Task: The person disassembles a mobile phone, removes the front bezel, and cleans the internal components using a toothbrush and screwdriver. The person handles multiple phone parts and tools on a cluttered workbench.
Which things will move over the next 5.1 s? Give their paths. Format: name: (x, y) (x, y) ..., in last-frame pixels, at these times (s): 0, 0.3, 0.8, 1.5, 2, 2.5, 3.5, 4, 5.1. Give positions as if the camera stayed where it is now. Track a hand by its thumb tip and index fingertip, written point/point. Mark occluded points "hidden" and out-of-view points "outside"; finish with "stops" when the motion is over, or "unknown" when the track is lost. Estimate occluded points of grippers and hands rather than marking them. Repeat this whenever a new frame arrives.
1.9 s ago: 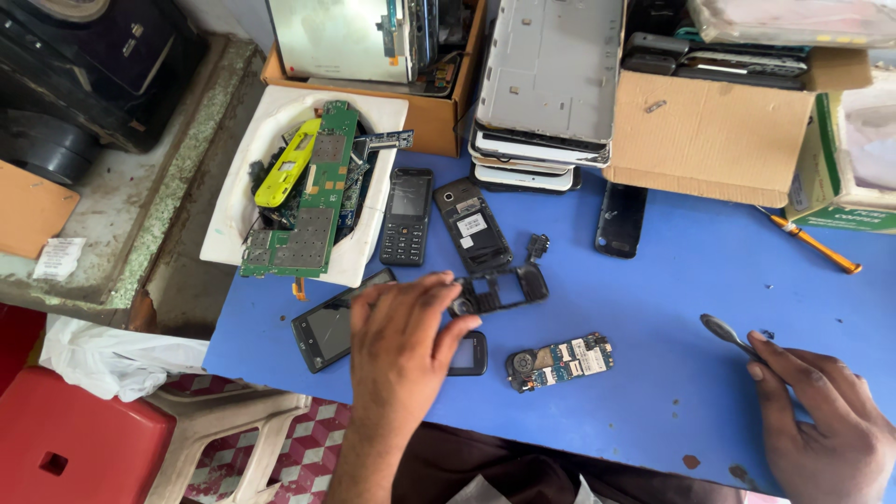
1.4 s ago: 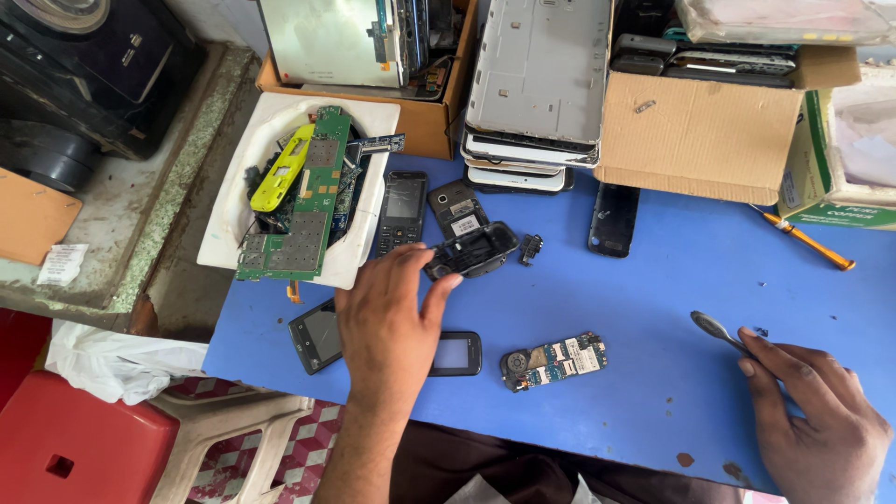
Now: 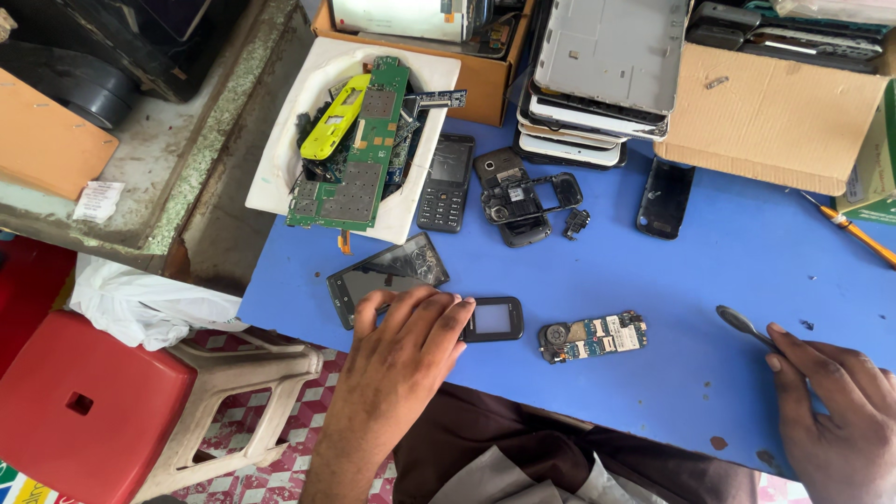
grey and white toothbrush: (770, 343) (770, 340) (768, 347) (762, 347) (710, 348) (720, 346) (745, 346) (738, 343) (752, 332)
phone front bezel with white keypad: (469, 319) (474, 325) (467, 319) (519, 315) (491, 301) (465, 323) (469, 307) stops
left hand: (461, 350)/(462, 299) (470, 356)/(460, 299) (441, 342)/(460, 302) (515, 355)/(512, 297) (490, 313)/(501, 276) (458, 331)/(447, 299) (381, 321)/(323, 252) (381, 317)/(326, 252) (557, 262)/(551, 226)
right hand: (776, 354)/(780, 339) (780, 356)/(781, 341) (775, 363)/(782, 344) (751, 350)/(759, 331) (712, 355)/(715, 331) (724, 353)/(729, 329) (749, 359)/(749, 340) (737, 355)/(738, 334) (743, 337)/(759, 308)

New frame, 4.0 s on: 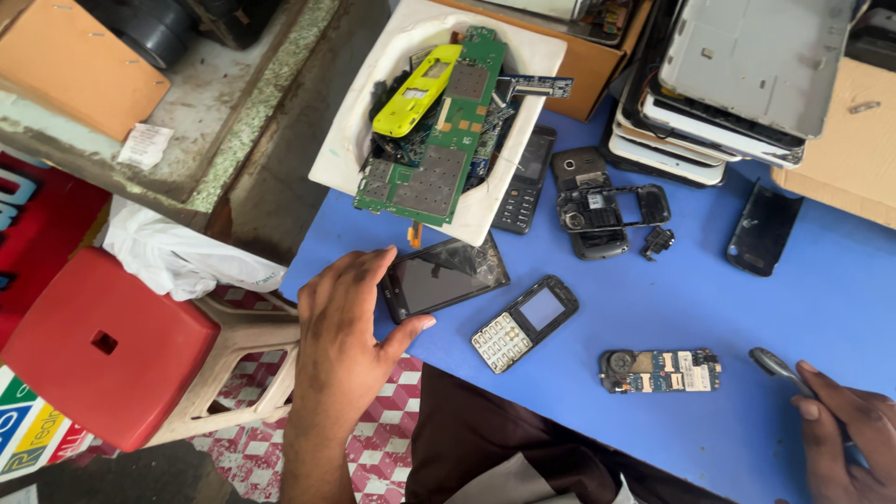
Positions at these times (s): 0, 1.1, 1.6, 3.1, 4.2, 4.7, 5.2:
grey and white toothbrush: (808, 391) (856, 397) (850, 395) (876, 416) (845, 416) (841, 421) (850, 417)
left hand: (436, 322)/(387, 247) (656, 297)/(660, 258) (729, 189)/(778, 102) (701, 410)/(726, 355) (680, 412)/(681, 350) (674, 407)/(675, 374) (670, 407)/(678, 381)
right hand: (805, 402)/(809, 380) (841, 399)/(872, 373) (832, 402)/(856, 370) (858, 421)/(889, 387) (848, 443)/(806, 382) (834, 444)/(800, 393) (836, 444)/(810, 395)

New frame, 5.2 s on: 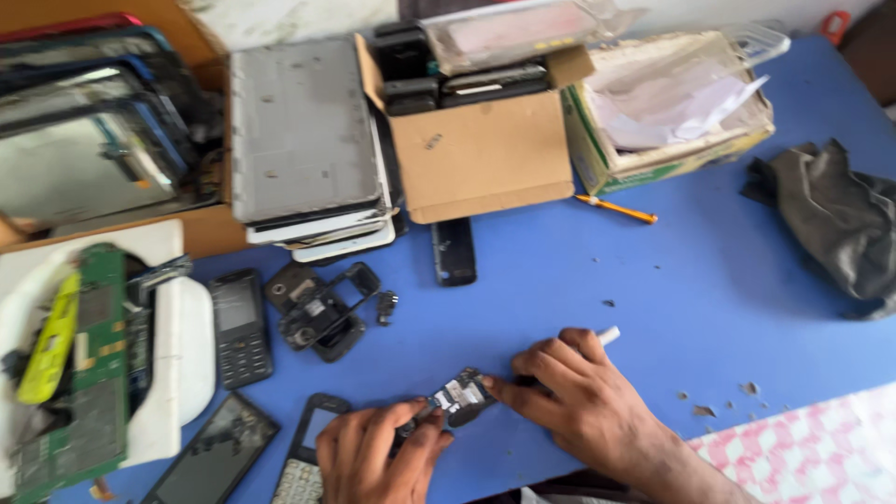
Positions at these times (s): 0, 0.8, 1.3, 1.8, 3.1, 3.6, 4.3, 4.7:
grey and white toothbrush: (525, 378) (555, 358) (537, 374) (514, 368) (522, 348) (524, 349) (523, 354) (522, 357)
black plastic phone midframe: (330, 305) (330, 305) (330, 305) (330, 305) (306, 312) (350, 317) (369, 327) (369, 327)
small blue phone circuit board with speaker: (445, 403) (446, 409) (445, 403) (406, 412) (354, 440) stops
black phone body with exposed green keypad board: (305, 300) (305, 300) (305, 300) (305, 300) (305, 300) (305, 300) (304, 313) (288, 325)
left hand: (447, 443)/(436, 420) (446, 439)/(425, 414) (441, 432)/(423, 409) (423, 441)/(402, 417) (308, 372)/(276, 341) (328, 358)/(315, 349) (320, 372)/(304, 355) (279, 382)/(260, 370)
right hand: (534, 402)/(492, 381) (564, 369)/(521, 349) (546, 401)/(498, 379) (522, 383)/(476, 371) (524, 355)/(503, 338) (527, 361)/(502, 339) (523, 366)/(494, 345) (521, 368)/(495, 349)

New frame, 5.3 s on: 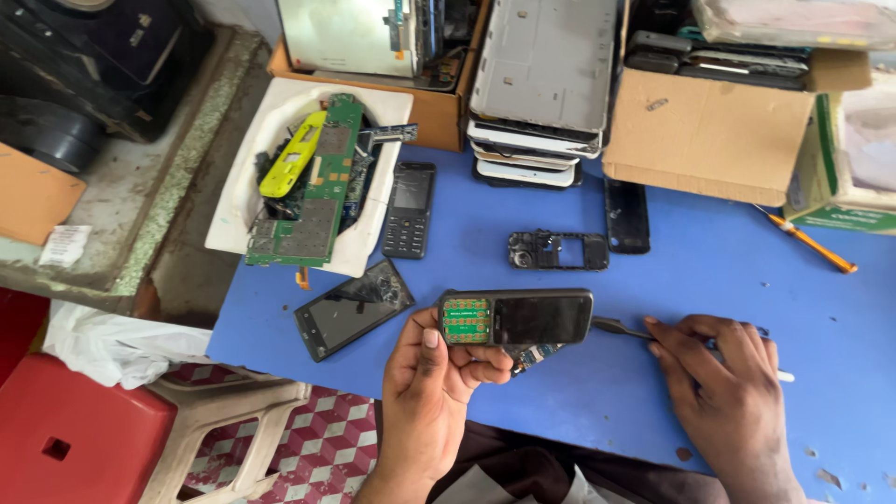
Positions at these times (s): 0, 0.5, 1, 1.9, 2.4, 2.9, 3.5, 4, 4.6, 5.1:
grey and white toothbrush: (675, 343) (694, 330) (636, 341) (695, 406) (664, 431) (663, 446) (660, 435) stops
small blue phone circuit board with speaker: (532, 354) (532, 354) (542, 313) (530, 286) stops
black phone body with exposed green keypad board: (515, 318) (579, 371) (552, 438) (603, 381) (611, 393) (614, 385) (602, 380) stops
left hand: (430, 327)/(466, 318) (507, 364)/(524, 331) (489, 413)/(510, 390) (547, 400)/(560, 378) (634, 463)/(610, 349) (614, 424)/(613, 346) (576, 410)/(583, 344) (565, 407)/(579, 343) (568, 409)/(579, 346) (562, 405)/(574, 346)
right hand: (655, 350)/(653, 323) (684, 334)/(685, 308) (629, 358)/(604, 341) (613, 415)/(648, 333) (609, 416)/(627, 338) (601, 434)/(623, 352) (594, 435)/(617, 348) stops

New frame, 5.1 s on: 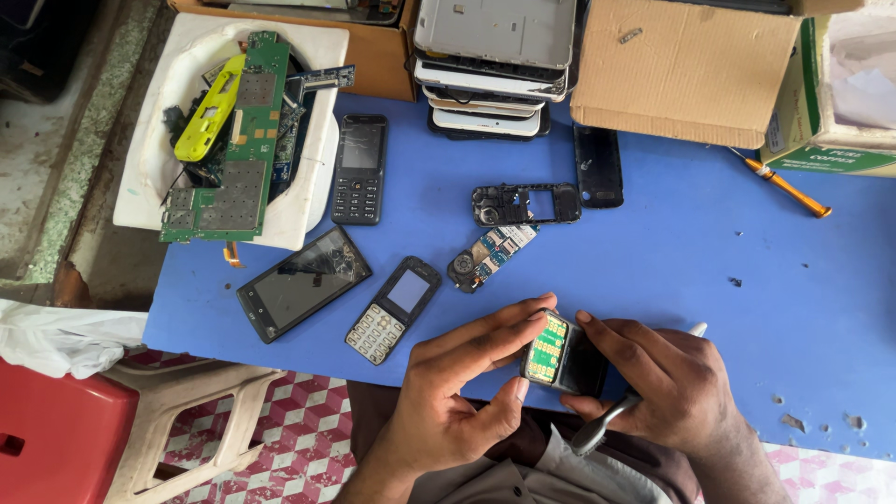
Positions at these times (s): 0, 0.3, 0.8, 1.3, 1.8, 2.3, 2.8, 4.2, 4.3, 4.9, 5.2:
grey and white toothbrush: (630, 399) (629, 401) (632, 403) (627, 398) (624, 394) (625, 387) (637, 397) (607, 408) (608, 408) (614, 405) (617, 406)
black phone body with exposed green keypad board: (566, 354) (564, 354) (565, 356) (567, 346) (563, 343) (577, 346) (592, 352) (570, 364) (571, 365) (584, 352) (587, 349)
left hand: (529, 379)/(539, 316) (528, 377)/(538, 315) (528, 379)/(539, 316) (522, 372)/(539, 305) (515, 378)/(531, 295) (545, 379)/(552, 303) (574, 391)/(581, 312) (539, 375)/(553, 347) (539, 377)/(550, 347) (538, 394)/(552, 352) (542, 394)/(551, 350)
right hand: (561, 402)/(588, 318) (561, 402)/(589, 319) (565, 402)/(592, 319) (569, 389)/(598, 309) (569, 388)/(595, 306) (562, 403)/(597, 297) (567, 395)/(602, 308) (545, 408)/(573, 319) (546, 409)/(572, 320) stops

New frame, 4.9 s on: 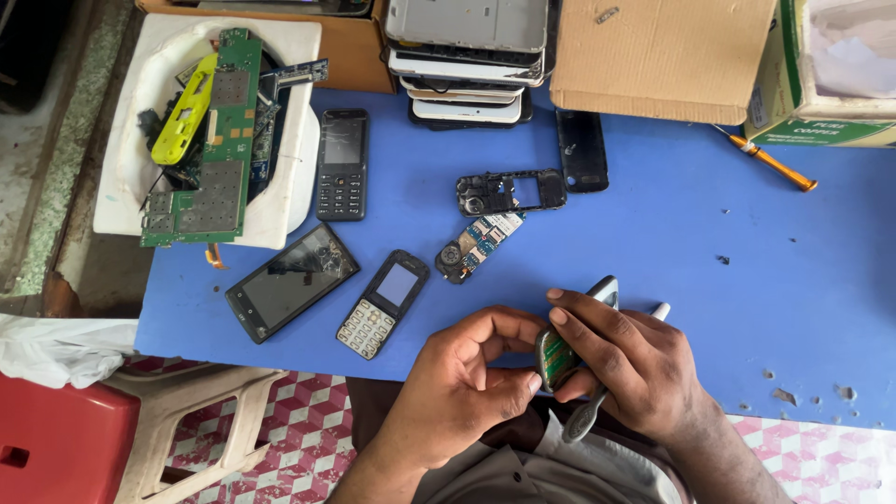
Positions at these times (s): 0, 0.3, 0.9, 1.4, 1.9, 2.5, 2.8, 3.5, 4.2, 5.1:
grey and white toothbrush: (606, 388) (609, 388) (609, 383) (620, 381) (620, 382) (616, 382) (617, 384) (626, 391) (632, 408) (638, 409)
black phone body with exposed green keypad board: (575, 336) (578, 334) (580, 330) (589, 329) (592, 326) (589, 328) (590, 329) (588, 323) (600, 332) (566, 302)
left hand: (531, 381)/(544, 338) (535, 380)/(543, 336) (536, 374)/(546, 336) (555, 377)/(561, 329) (546, 376)/(562, 323) (548, 372)/(557, 332) (551, 374)/(558, 335) (570, 372)/(563, 341) (570, 375)/(565, 359) (567, 374)/(547, 365)
right hand: (546, 396)/(560, 313) (550, 387)/(558, 310) (549, 379)/(559, 308) (559, 375)/(577, 298) (558, 372)/(582, 292) (558, 369)/(576, 296) (558, 375)/(576, 302) (554, 398)/(588, 307) (558, 419)/(577, 338) (551, 412)/(582, 361)

